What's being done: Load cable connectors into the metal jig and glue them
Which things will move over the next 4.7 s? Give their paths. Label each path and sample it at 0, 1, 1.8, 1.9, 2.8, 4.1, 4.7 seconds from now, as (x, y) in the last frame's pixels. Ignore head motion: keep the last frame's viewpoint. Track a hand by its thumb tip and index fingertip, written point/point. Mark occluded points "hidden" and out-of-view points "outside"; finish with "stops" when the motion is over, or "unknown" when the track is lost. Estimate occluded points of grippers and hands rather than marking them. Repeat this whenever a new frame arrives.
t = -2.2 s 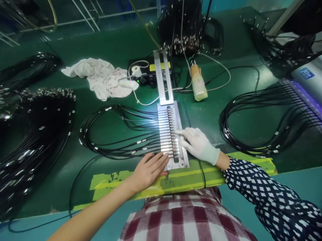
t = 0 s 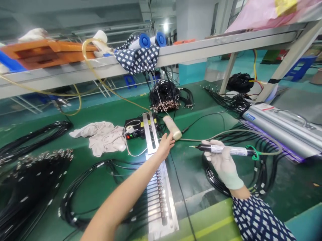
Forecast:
glue dispenser syringe: (227, 151) (177, 158) stops
left hand: (173, 134)/(171, 133) (148, 158)/(147, 158) stops
right hand: (227, 146)/(212, 141) (163, 159)/(162, 156) (161, 161)/(157, 155) (161, 161)/(157, 155) (161, 161)/(158, 156) (162, 161)/(158, 155) (163, 163)/(158, 157)

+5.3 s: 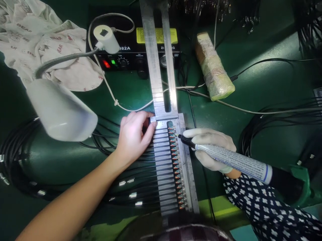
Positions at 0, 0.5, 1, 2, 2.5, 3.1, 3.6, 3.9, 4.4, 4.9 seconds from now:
glue dispenser syringe: (244, 165) (244, 164) (243, 162) (246, 169) (247, 170) (246, 168) (258, 181) (249, 175) stops
right hand: (193, 150)/(192, 143) (194, 149)/(192, 142) (194, 147)/(191, 141) (196, 151)/(192, 145) (196, 154)/(192, 147) (195, 153)/(192, 145) (201, 158)/(200, 150) (196, 158)/(194, 151) stops

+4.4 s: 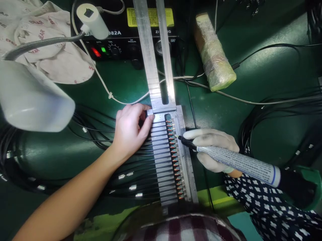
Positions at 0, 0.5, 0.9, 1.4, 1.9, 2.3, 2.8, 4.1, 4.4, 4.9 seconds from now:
glue dispenser syringe: (250, 167) (249, 167) (248, 164) (249, 176) (251, 177) (250, 176) (253, 181) (252, 186) (251, 184) (261, 198)
right hand: (196, 152)/(193, 144) (196, 151)/(193, 144) (196, 149)/(193, 142) (195, 156)/(192, 149) (197, 155)/(195, 150) (197, 155)/(194, 151) (198, 158)/(197, 151) (199, 163)/(196, 159) (198, 161)/(195, 155) (201, 168)/(201, 164)

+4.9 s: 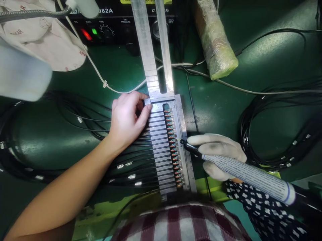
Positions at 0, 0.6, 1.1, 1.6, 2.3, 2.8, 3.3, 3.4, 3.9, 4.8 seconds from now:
glue dispenser syringe: (260, 180) (252, 176) (254, 176) (250, 172) (253, 182) (255, 186) (254, 183) (254, 182) (257, 185) (255, 189)
right hand: (199, 156)/(200, 149) (196, 155)/(195, 149) (197, 154)/(197, 151) (196, 153)/(194, 146) (198, 160)/(197, 153) (198, 161)/(198, 156) (198, 160)/(198, 155) (198, 159)/(197, 154) (202, 161)/(202, 156) (198, 165)/(197, 162)

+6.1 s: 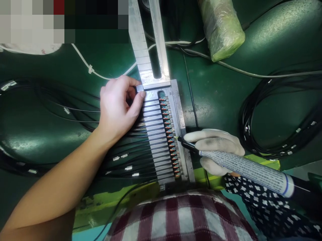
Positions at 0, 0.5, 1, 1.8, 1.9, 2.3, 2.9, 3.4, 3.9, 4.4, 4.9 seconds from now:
glue dispenser syringe: (258, 174) (270, 194) (259, 189) (262, 188) (262, 188) (260, 185) (262, 196) (264, 198) (264, 197) (265, 198) (262, 194)
right hand: (195, 153)/(194, 147) (205, 161)/(202, 161) (197, 162)/(196, 158) (200, 162)/(198, 159) (199, 161)/(198, 160) (196, 158)/(199, 156) (201, 166)/(198, 165) (202, 167)/(199, 168) (201, 166)/(200, 167) (202, 166)/(200, 168) (201, 165)/(200, 163)

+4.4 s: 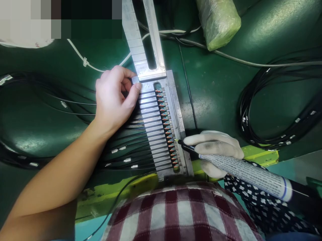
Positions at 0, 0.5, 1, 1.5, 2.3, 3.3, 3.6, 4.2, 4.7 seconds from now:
glue dispenser syringe: (258, 178) (254, 174) (260, 191) (255, 186) (257, 189) (260, 197) (257, 193) (261, 195) (260, 195)
right hand: (198, 154)/(195, 154) (197, 152)/(195, 149) (200, 162)/(199, 162) (196, 161)/(194, 158) (199, 161)/(197, 161) (200, 166)/(199, 166) (198, 165)/(197, 163) (200, 166)/(199, 167) (200, 165)/(198, 167)

